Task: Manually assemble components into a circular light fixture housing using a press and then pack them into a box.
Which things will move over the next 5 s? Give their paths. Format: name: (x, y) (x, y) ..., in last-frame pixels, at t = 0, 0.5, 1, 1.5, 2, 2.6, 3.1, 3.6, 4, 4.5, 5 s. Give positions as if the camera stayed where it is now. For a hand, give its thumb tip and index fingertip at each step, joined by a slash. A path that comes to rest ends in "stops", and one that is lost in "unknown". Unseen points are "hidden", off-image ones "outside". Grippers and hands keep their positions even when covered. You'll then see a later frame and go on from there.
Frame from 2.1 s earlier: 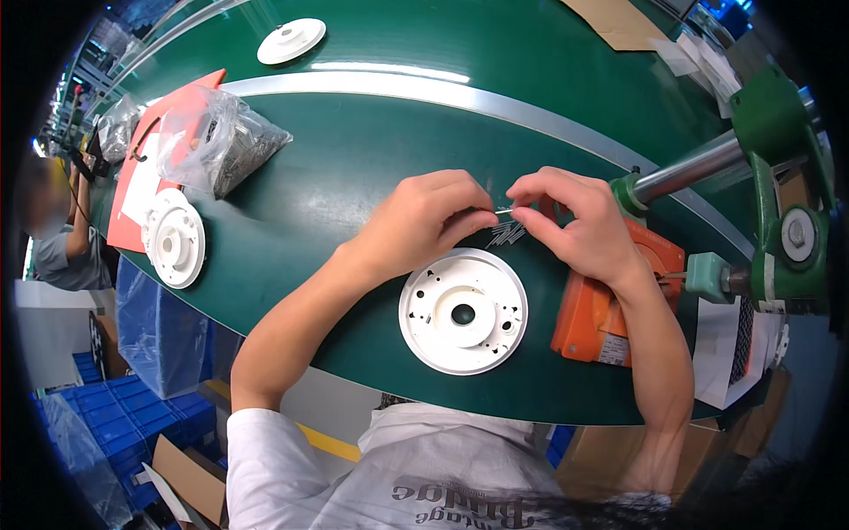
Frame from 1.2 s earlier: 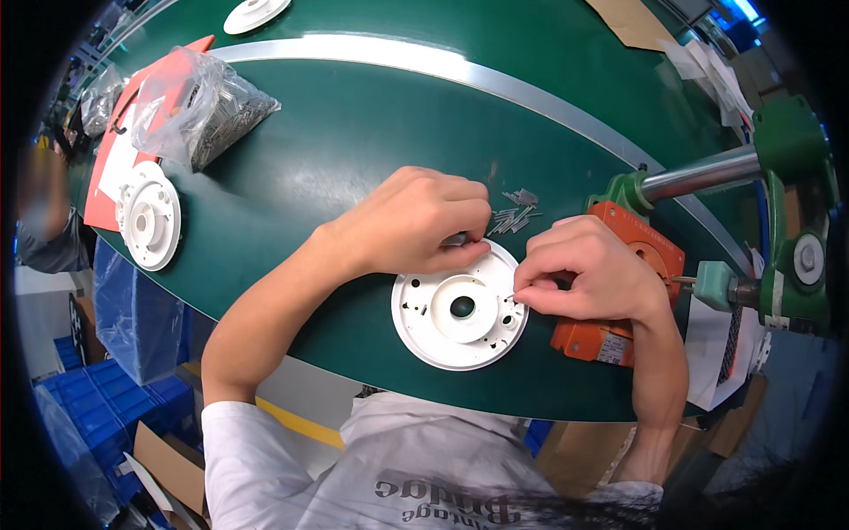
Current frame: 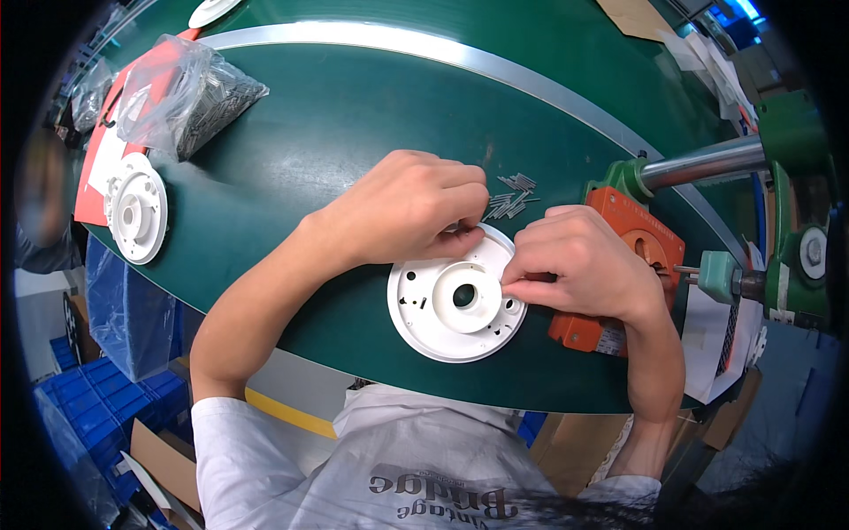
white round plastic housing: (459, 294) (458, 293) (457, 294) (457, 294) (457, 294) (457, 294) (461, 296) (464, 296) (464, 296) (458, 294) (474, 273)
small metal pin: hidden hidden hidden (514, 203) (505, 203) (495, 261) (482, 276) (477, 277) (477, 277) hidden hidden
left hand: (469, 235)/(455, 216) (471, 235)/(455, 216) (491, 240)/(476, 222) (496, 214)/(495, 198) (495, 221)/(487, 205) (470, 228)/(443, 208) (467, 242)/(423, 224) (466, 245)/(425, 227) (466, 241)/(427, 226) (462, 261)/(443, 205) (446, 309)/(491, 253)
right hand: (511, 288)/(521, 280) (510, 294)/(512, 279) (497, 248)/(512, 231) (521, 207)/(526, 204) (513, 215)/(523, 204) (513, 247)/(518, 244) (497, 282)/(500, 271) (492, 286)/(493, 275) (495, 289)/(498, 278) (505, 252)/(498, 239) (462, 429)/(459, 423)

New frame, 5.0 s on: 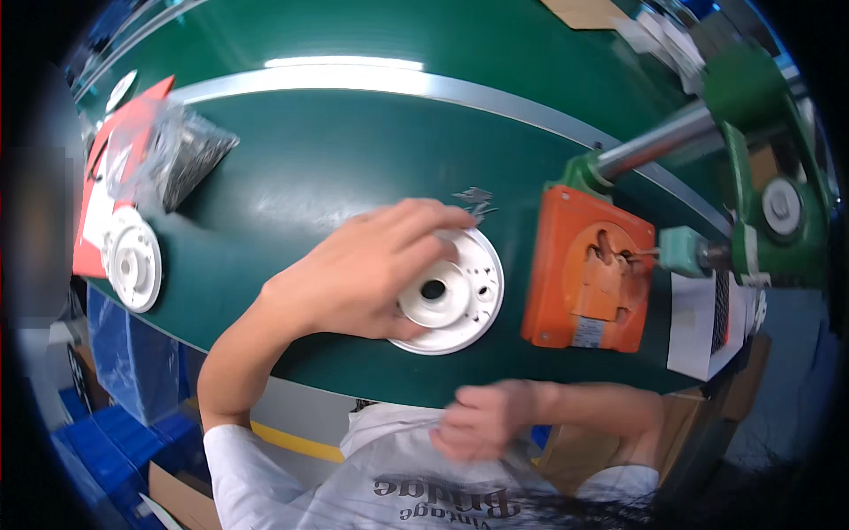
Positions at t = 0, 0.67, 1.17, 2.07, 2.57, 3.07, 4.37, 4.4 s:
white round plastic housing: (436, 289) (580, 298) (590, 278) (599, 278) (598, 276) (600, 275) (588, 274) (586, 274)
red-tipped press lever: hidden hidden hidden hidden hidden (707, 311) (806, 161) (805, 156)
left hand: (416, 326)/(446, 268) (559, 329)/(597, 260) (576, 307)/(595, 241) (588, 302)/(603, 244) (593, 303)/(599, 243) (594, 300)/(597, 244) (577, 302)/(593, 243) (574, 299)/(589, 240)
right hand: (452, 436)/(447, 431) (403, 399)/(406, 390) (411, 400)/(417, 393) (791, 91)/(776, 75) unknown

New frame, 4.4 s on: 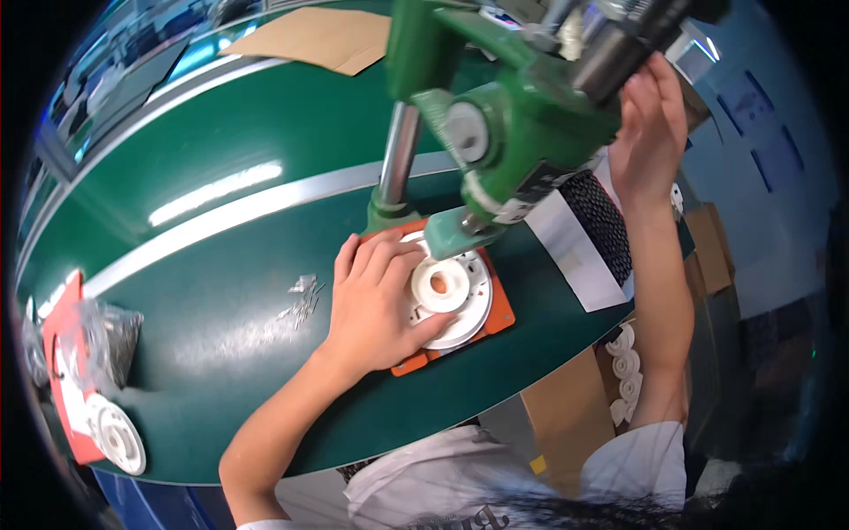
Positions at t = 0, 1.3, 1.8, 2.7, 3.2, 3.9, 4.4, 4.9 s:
white round plastic housing: (438, 288) (469, 289) (471, 288) (411, 309) (410, 318) (204, 403) stops
red-tipped press lever: (570, 32) outside outside outside outside outside outside hidden
small black plastic part: hidden hidden (615, 221) (496, 293) (524, 289) (329, 319) (321, 313) (315, 318)
left hand: (441, 313)/(422, 259) (418, 318)/(408, 260) (432, 315)/(411, 261) (404, 344)/(378, 278) (443, 316)/(433, 251) (288, 391)/(257, 346) (292, 380)/(256, 342) (292, 381)/(258, 344)
right hand: (641, 75)/(638, 40) (585, 263)/(580, 261) (614, 221)/(609, 215) (500, 297)/(475, 282) (533, 292)/(521, 279) (325, 326)/(308, 317) (318, 320)/(298, 312) (306, 331)/(293, 321)

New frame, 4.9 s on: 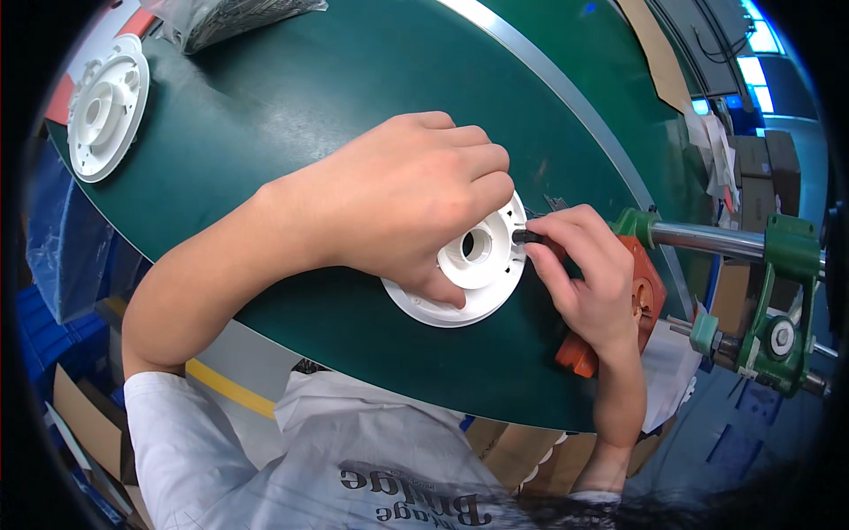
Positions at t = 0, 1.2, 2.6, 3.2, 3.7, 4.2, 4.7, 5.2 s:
white round plastic housing: (105, 115) (105, 115) (303, 184) (500, 316) (508, 314) stops
white round plastic housing: (119, 48) (119, 48) (332, 72) (376, 39) stops
small black plastic part: (525, 237) outside outside hidden hidden hidden hidden hidden
small metal pin: hidden hidden hidden hidden hidden hidden (548, 208) (552, 266)
left hand: (452, 272)/(475, 205) (473, 183)/(490, 92) (316, 160)/(282, 79) (514, 279)/(510, 210) (491, 206)/(491, 196) (484, 191)/(490, 179) (528, 213)/(530, 201) (470, 196)/(472, 184)
right hand: (528, 247)/(536, 229) (510, 264)/(512, 227) (511, 243)/(512, 232) (576, 195)/(579, 182) (553, 209)/(558, 199) (540, 215)/(551, 205) (561, 218)/(570, 211) (564, 259)/(563, 253)

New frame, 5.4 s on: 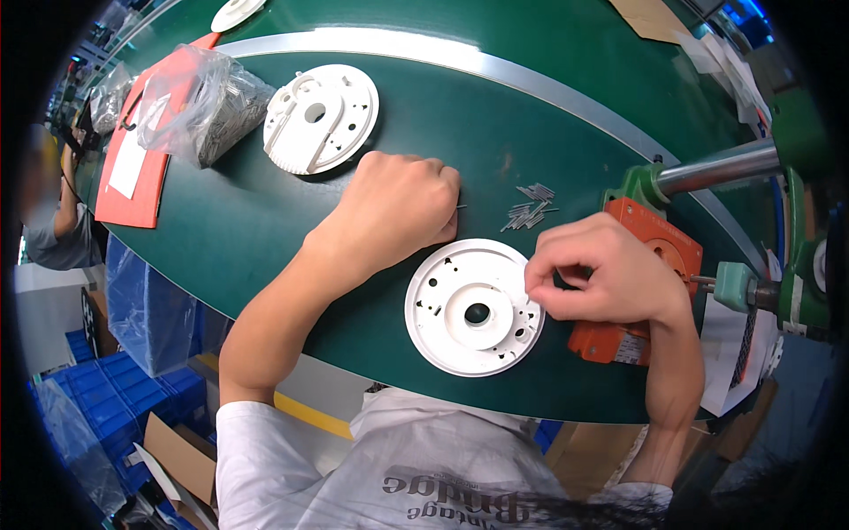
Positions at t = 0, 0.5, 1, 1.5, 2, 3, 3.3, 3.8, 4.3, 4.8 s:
white round plastic housing: (475, 309) (473, 308) (475, 308) (475, 305) (473, 307) (473, 307) (474, 305) (479, 311) (481, 313) (497, 286)
small metal pin: (527, 299) (513, 302) (508, 296) hidden hidden hidden hidden hidden hidden hidden
small metal pin: (462, 207) (481, 210) (486, 212) (501, 229) (519, 250) (522, 227) (501, 288) (506, 293) (503, 294) hidden
left hand: (436, 205)/(429, 196) (460, 221)/(458, 206) (469, 223)/(466, 210) (470, 213)/(471, 201) (501, 248)/(507, 238) (501, 230)/(498, 221) (475, 242)/(430, 230) (475, 262)/(431, 246) (471, 262)/(434, 246) (478, 243)/(436, 211)
right hand: (540, 294)/(540, 291) (527, 299)/(528, 296) (525, 295)/(531, 292) (527, 304)/(533, 297) (517, 264)/(518, 252) (530, 233)/(534, 223) (521, 282)/(528, 277) (516, 310)/(524, 303) (516, 312)/(519, 303) (529, 265)/(524, 251)

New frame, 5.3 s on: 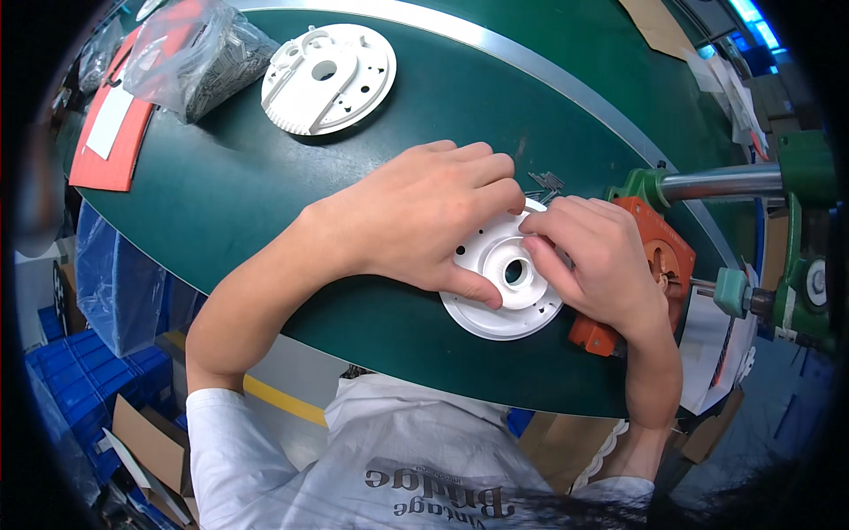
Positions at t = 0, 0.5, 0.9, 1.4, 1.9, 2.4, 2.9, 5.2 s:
white round plastic housing: (505, 268) (509, 268) (503, 259) (625, 299) (634, 289) (645, 299) (646, 298) (633, 294)
red-tipped press lever: hidden hidden hidden hidden (786, 205) (786, 205) hidden (819, 221)
left hand: (485, 292)/(507, 209) (482, 302)/(531, 212) (478, 289)/(518, 229) (599, 327)/(641, 266) (619, 310)/(641, 256) (632, 323)/(650, 269) (634, 321)/(653, 265) (616, 320)/(646, 266)
right hand: (532, 245)/(538, 235) (536, 247)/(540, 231) (510, 367)/(508, 364) (401, 391)/(402, 385) (400, 392)/(405, 384) unknown

